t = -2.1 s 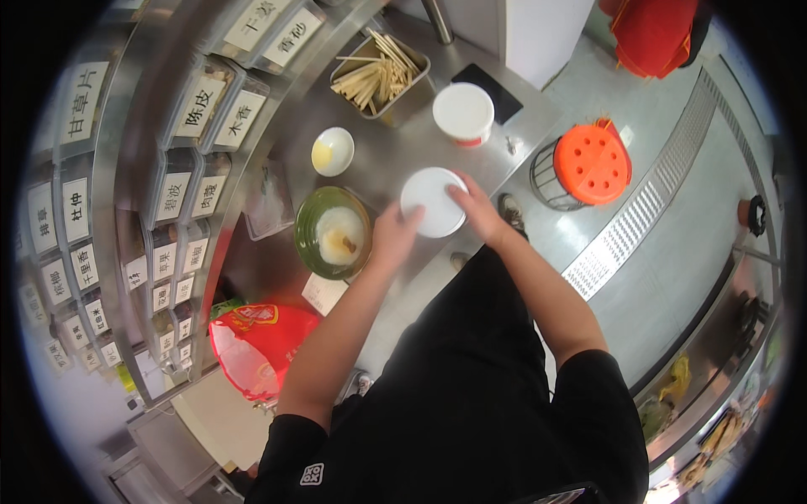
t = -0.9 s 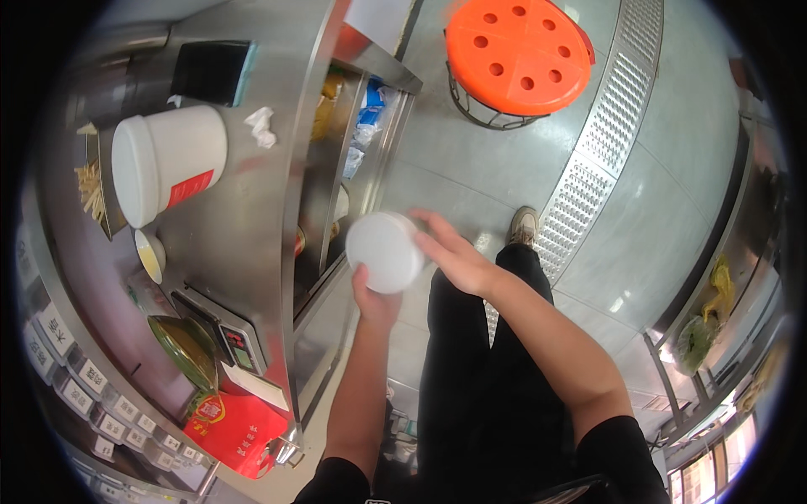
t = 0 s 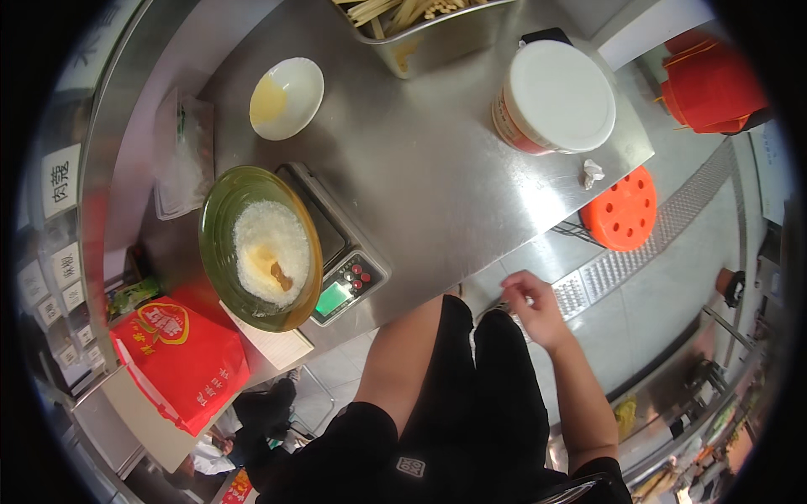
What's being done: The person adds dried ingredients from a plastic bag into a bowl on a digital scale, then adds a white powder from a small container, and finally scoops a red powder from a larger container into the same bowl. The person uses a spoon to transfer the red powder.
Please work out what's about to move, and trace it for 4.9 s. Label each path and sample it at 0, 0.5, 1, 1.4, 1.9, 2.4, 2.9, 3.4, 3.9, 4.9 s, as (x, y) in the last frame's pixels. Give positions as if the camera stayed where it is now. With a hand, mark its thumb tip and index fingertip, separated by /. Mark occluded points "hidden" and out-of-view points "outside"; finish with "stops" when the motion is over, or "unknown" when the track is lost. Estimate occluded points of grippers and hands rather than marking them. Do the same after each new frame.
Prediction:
white tub with red label: (536, 111) (536, 111) (536, 111) (536, 111) (536, 111) (518, 106) (501, 210) (506, 278) (509, 281) (478, 244)
round white tub lid: (562, 96) (562, 96) (562, 96) (562, 96) (562, 96) (538, 84) (517, 165) (535, 231) (581, 182) (534, 122)
left hand: (455, 216)/(460, 211) (372, 372)/(370, 360) (374, 353)/(370, 340) (375, 344)/(376, 334) unknown
right hand: (507, 292)/(502, 287) (389, 276)/(418, 252) (381, 256)/(402, 267) (401, 274)/(430, 272) (604, 185)/(620, 181) (501, 129)/(523, 42) (485, 207)/(476, 99) (523, 302)/(491, 130) (543, 272)/(495, 94) (535, 79)/(500, 96)

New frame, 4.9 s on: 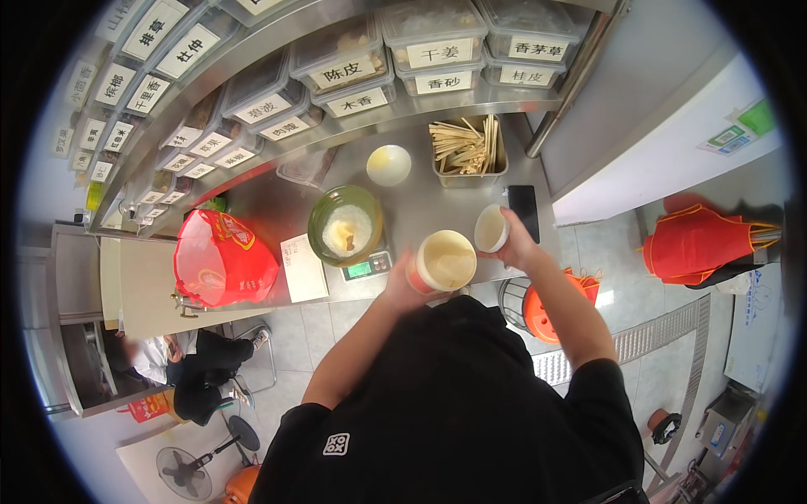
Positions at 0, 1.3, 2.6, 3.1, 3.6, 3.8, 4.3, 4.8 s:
white tub with red label: (440, 265) (436, 233) (391, 256) stops
clear plastic bag of white powder: (448, 266) (447, 224) (393, 246) stops
left hand: (418, 258)/(443, 253) (418, 245)/(432, 244) (374, 251)/(403, 248) (370, 251)/(403, 250) (373, 252)/(400, 250) (372, 249)/(397, 250) (371, 249)/(395, 251) (365, 245)/(384, 238)
right hand: (496, 210)/(483, 212) (471, 218)/(466, 214) (377, 223)/(385, 232) (370, 218)/(380, 226) (368, 216)/(374, 224) (367, 227)/(371, 229) (373, 225)/(377, 224) (369, 227)/(372, 227)

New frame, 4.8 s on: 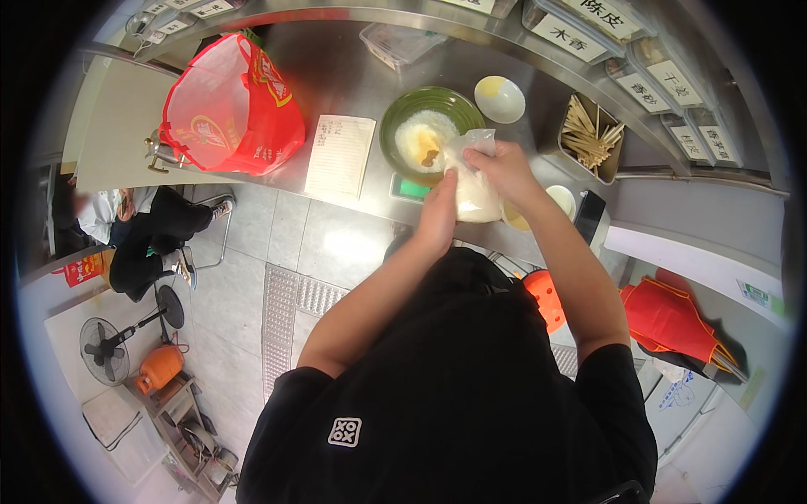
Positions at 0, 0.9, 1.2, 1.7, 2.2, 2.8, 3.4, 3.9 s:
right hand: (467, 155)/(463, 155) (461, 152)/(464, 157) (460, 150)/(463, 156) (458, 154)/(462, 155) (464, 155)/(466, 156) (457, 157)/(461, 155) (468, 140)/(468, 149) (466, 138)/(462, 146)

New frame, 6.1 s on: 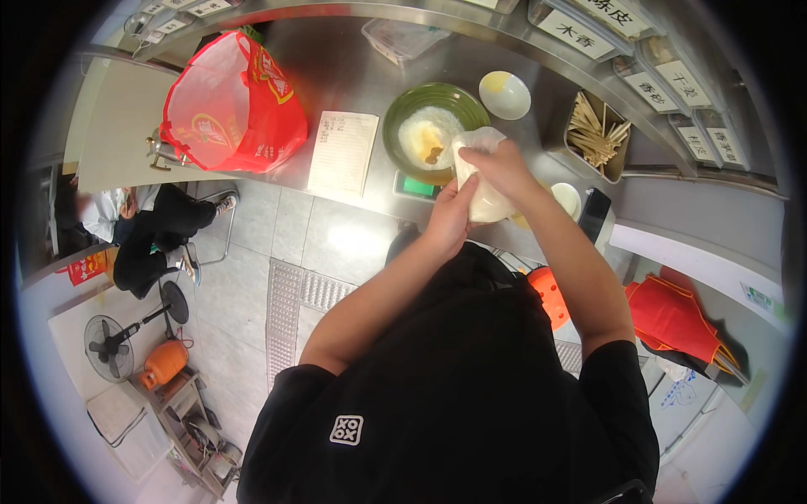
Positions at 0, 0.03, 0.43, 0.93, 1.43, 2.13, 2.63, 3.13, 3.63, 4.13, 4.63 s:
clear plastic bag of white powder: (484, 180) (484, 180) (485, 180) (484, 180) (484, 181) (483, 179) (479, 170) (502, 167) (534, 202) (501, 200) (506, 201)
left hand: (474, 179)/(484, 172) (474, 179)/(484, 171) (476, 177)/(483, 172) (476, 175)/(484, 170) (465, 172)/(481, 169) (477, 171)/(485, 169) (475, 171)/(480, 165) (502, 176)/(503, 164) (531, 210)/(534, 193) (492, 212)/(490, 199) (434, 192)/(437, 210)
right hand: (465, 153)/(466, 151) (465, 152)/(467, 151) (466, 148)/(466, 149) (463, 148)/(463, 147) (462, 154)/(465, 151) (459, 156)/(464, 153) (474, 133)/(470, 137) (539, 146)/(531, 145) (571, 197)/(561, 193) (529, 207)/(529, 195) (538, 214)/(540, 201)

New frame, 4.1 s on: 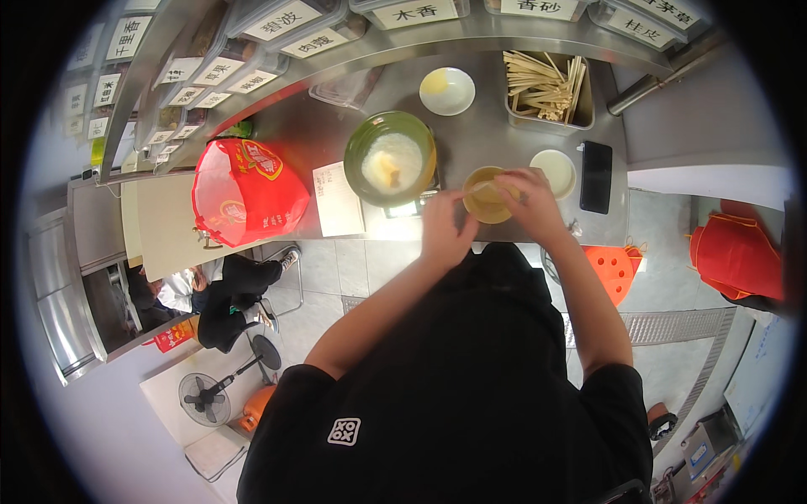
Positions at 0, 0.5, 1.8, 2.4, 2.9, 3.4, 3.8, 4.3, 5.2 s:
white tub with red label: (488, 195) (488, 195) (488, 195) (488, 195) (488, 195) (488, 195) (487, 212) (484, 204) (478, 292)
round white tub lid: (552, 174) (552, 174) (552, 174) (552, 173) (547, 173) (524, 170) (488, 187) (483, 193) (484, 285)
left hand: (470, 210)/(464, 199) (432, 205)/(444, 219) (452, 238)/(450, 211) (440, 234)/(445, 234) (478, 218)/(482, 191) (485, 201)/(473, 174) (463, 184)/(451, 175) (475, 195)/(462, 178) (477, 277)/(477, 272)
right hand: (504, 191)/(499, 180) (515, 195)/(511, 182) (485, 199)/(484, 195) (545, 192)/(542, 206) (549, 194)/(541, 203) (540, 197)/(543, 187) (514, 213)/(512, 191) (495, 182)/(507, 163) (505, 328)/(506, 317)

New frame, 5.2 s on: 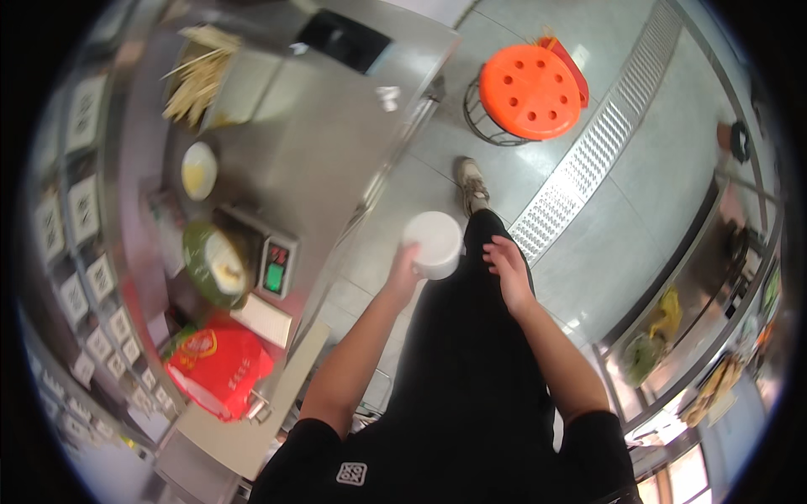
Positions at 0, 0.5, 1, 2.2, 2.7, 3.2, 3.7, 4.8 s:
white tub with red label: (434, 251) (381, 152) (382, 214) (375, 139) (370, 122) (370, 113) (365, 122) hidden
round white tub lid: (431, 238) (365, 145) (382, 203) (360, 134) hidden hidden hidden hidden
left hand: (413, 242)/(420, 233) (361, 157)/(362, 150) (369, 204)/(367, 207) (352, 144)/(350, 138) (344, 133)/(345, 143) (356, 109)/(354, 116) (388, 151)/(386, 156) (397, 300)/(435, 260)
right hand: (494, 252)/(488, 238) (509, 301)/(507, 285) (537, 280)/(533, 273) (512, 276)/(508, 273) (516, 278)/(512, 276) (524, 284)/(520, 280) (533, 288)/(530, 287) (419, 325)/(392, 297)

